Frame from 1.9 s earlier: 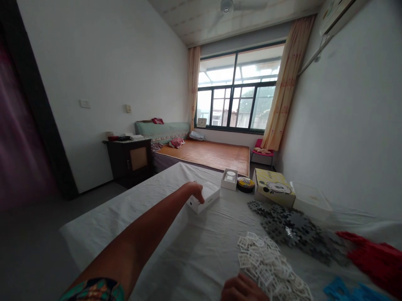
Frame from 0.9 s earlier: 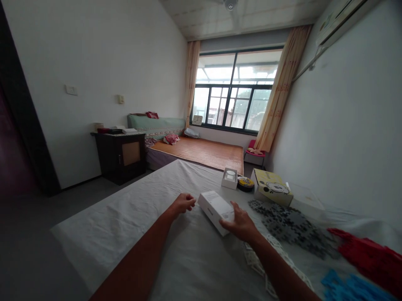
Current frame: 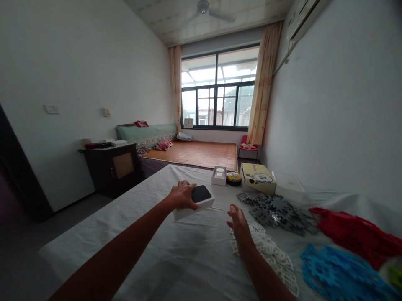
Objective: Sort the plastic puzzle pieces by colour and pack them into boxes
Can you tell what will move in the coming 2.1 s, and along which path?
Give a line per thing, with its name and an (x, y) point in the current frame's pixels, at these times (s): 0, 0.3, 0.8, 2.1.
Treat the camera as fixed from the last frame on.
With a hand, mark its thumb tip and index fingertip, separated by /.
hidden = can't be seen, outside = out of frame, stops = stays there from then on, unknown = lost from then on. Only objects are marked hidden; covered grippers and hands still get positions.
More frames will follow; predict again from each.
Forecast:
white phone box lid: (195, 201) (197, 194) (196, 213) (181, 186)
left hand: (200, 204)/(197, 184) (200, 200)/(197, 180) (194, 206)/(200, 196) (173, 182)/(183, 184)
right hand: (233, 207)/(231, 205) (233, 208)/(232, 205) (229, 207)/(226, 205) (228, 209)/(237, 199)

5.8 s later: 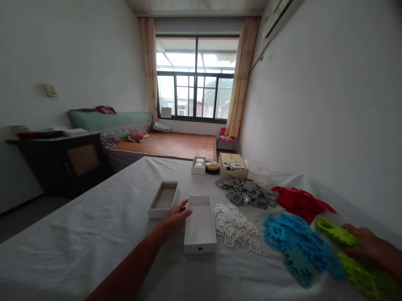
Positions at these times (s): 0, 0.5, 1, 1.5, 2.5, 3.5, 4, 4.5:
bunch of lime green puzzle pieces: hidden hidden (315, 196) (191, 220) (198, 216) (200, 219) stops
left hand: (192, 209)/(190, 200) (189, 212)/(190, 194) (188, 211)/(190, 195) (183, 198)/(190, 195) (183, 198)/(193, 196) (187, 197)/(195, 196) stops

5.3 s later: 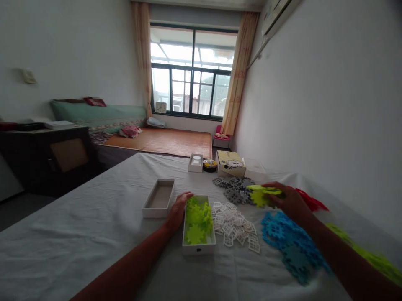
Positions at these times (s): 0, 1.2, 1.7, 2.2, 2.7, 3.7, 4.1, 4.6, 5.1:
bunch of lime green puzzle pieces: (263, 196) (197, 217) (197, 217) (197, 217) (197, 217) hidden hidden hidden hidden
bunch of lime green puzzle pieces: hidden (346, 249) (346, 249) (345, 240) (341, 238) (198, 210) (201, 207) (194, 219) (196, 224)
right hand: (267, 196)/(263, 188) (253, 210)/(248, 198) (347, 263)/(353, 235) (350, 249)/(347, 232) (343, 244)/(344, 235) (199, 205)/(198, 194) (196, 193)/(199, 193) (191, 197)/(191, 202) (196, 212)/(192, 205)

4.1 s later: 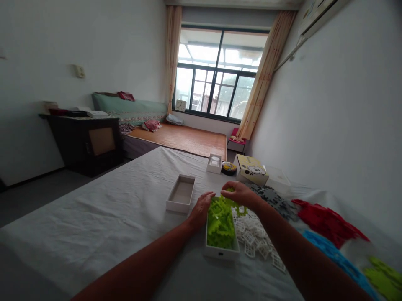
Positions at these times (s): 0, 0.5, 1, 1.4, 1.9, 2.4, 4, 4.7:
bunch of lime green puzzle pieces: (225, 209) (219, 219) (220, 225) (220, 219) (223, 220) stops
bunch of lime green puzzle pieces: (386, 278) (386, 278) (386, 278) (386, 278) (386, 278) (386, 278) (380, 271) (386, 275)
left hand: (209, 197)/(216, 195) (208, 198)/(216, 196) (212, 201)/(218, 196) (218, 206)/(223, 208) (216, 214)/(225, 205) (227, 217)/(237, 221) (214, 192)/(215, 189) (214, 194)/(216, 191)
right hand: (220, 194)/(222, 194) (217, 197)/(215, 202) (221, 213)/(216, 205) (224, 252)/(224, 246) (258, 227)/(256, 231) (288, 253)/(285, 257) (378, 259)/(391, 263) (393, 266)/(392, 269)

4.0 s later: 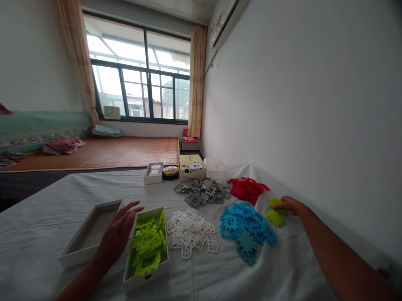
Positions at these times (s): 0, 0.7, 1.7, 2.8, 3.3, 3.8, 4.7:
bunch of lime green puzzle pieces: (276, 212) (278, 213) (280, 220) (234, 207) (152, 223) (140, 254) (140, 249)
left hand: (135, 216)/(143, 210) (135, 219)/(143, 212) (134, 219)/(143, 213) (131, 220)/(144, 216) (133, 226)/(147, 218) (133, 225)/(149, 220) (131, 225)/(147, 217)
right hand: (273, 205)/(279, 203) (278, 205)/(279, 207) (280, 220)/(280, 214) (221, 207)/(221, 200) (146, 218)/(156, 210) (143, 243)/(148, 237) (156, 238)/(158, 237)

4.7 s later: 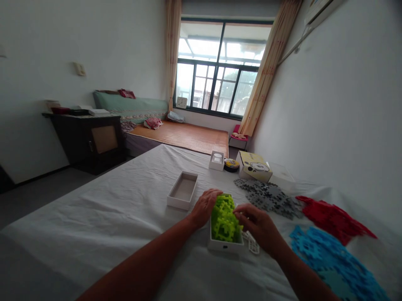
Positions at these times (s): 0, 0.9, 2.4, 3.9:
left hand: (215, 195)/(224, 194) (225, 205)/(232, 200) (229, 211)/(234, 197) (218, 199)/(217, 193)
right hand: (238, 215)/(235, 215) (248, 213)/(246, 205) (231, 222)/(229, 224) (255, 226)/(248, 224)

